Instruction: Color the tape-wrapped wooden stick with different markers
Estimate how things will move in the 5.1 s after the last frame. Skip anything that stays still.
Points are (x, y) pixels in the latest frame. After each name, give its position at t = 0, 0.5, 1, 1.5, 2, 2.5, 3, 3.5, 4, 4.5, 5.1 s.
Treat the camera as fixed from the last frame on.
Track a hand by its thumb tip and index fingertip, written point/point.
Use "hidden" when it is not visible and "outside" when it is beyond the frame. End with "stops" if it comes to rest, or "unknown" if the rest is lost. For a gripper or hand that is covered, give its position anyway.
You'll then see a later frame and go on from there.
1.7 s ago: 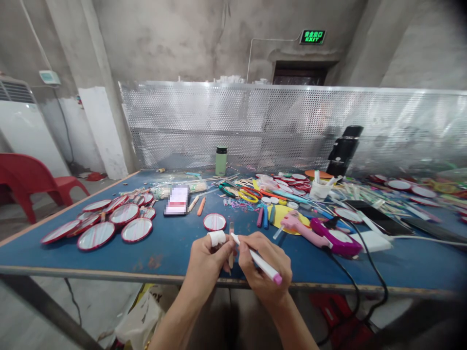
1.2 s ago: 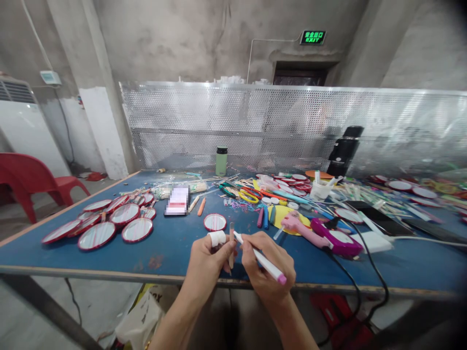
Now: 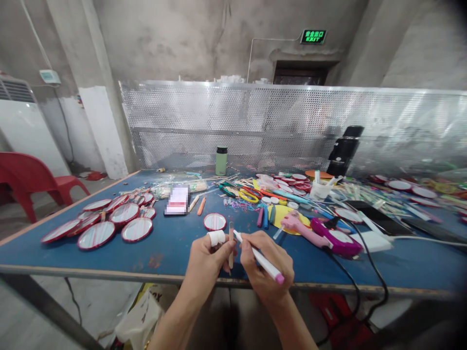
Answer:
white marker with pink end: (259, 257) (259, 259) (258, 259) (259, 257) (257, 259) (256, 258) (256, 259) (257, 260) (258, 260) (267, 261) (291, 214)
right hand: (247, 243)/(241, 242) (247, 245)/(241, 244) (246, 244)/(239, 244) (248, 243)/(240, 241) (244, 245)/(237, 244) (244, 244)/(237, 243) (243, 245)/(237, 245) (243, 245)/(238, 246) (245, 244)/(238, 245) (255, 246)/(250, 241) (294, 211)/(284, 204)

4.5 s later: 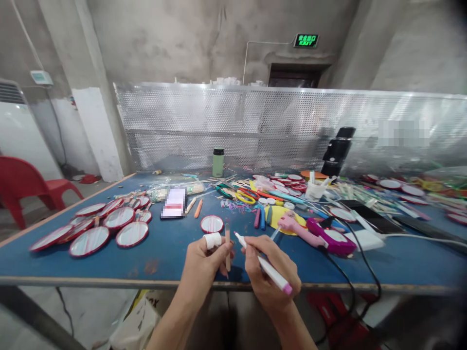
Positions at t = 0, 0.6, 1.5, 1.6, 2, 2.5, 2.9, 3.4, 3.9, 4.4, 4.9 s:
white marker with pink end: (263, 262) (286, 215) (252, 217) stops
teal marker: (269, 216) (269, 216) (269, 216) (269, 216) (269, 216) (265, 213) (304, 212) (312, 217) (309, 215) (290, 226) (272, 238)
right hand: (251, 248)/(245, 243) (289, 211)/(278, 205) (277, 195)/(275, 199) (280, 199)/(279, 204) (272, 211)/(274, 213) (258, 206)/(257, 199) (297, 208)/(292, 209) (309, 211)/(307, 213) (293, 209)/(289, 207) (252, 206)/(245, 208) (265, 232)/(263, 235)

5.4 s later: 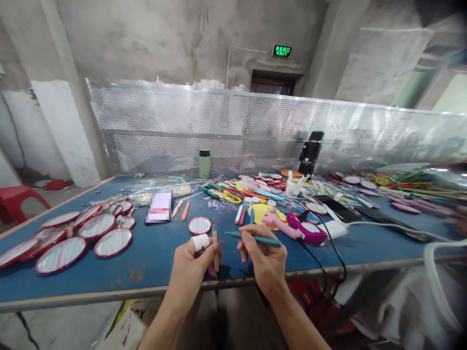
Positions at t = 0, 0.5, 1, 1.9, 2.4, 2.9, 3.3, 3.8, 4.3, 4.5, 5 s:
teal marker: (255, 238) (241, 223) (233, 214) stops
blue marker: (252, 216) (252, 216) (252, 216) (252, 216) (251, 220) (269, 228) (243, 254) (243, 261) (240, 260) stops
right hand: (245, 233)/(241, 232) (239, 205)/(237, 209) (253, 195)/(254, 199) (249, 198)/(249, 203) (251, 212)/(253, 218) (257, 223)/(249, 219) (235, 240)/(229, 237) (231, 248)/(225, 245) stops

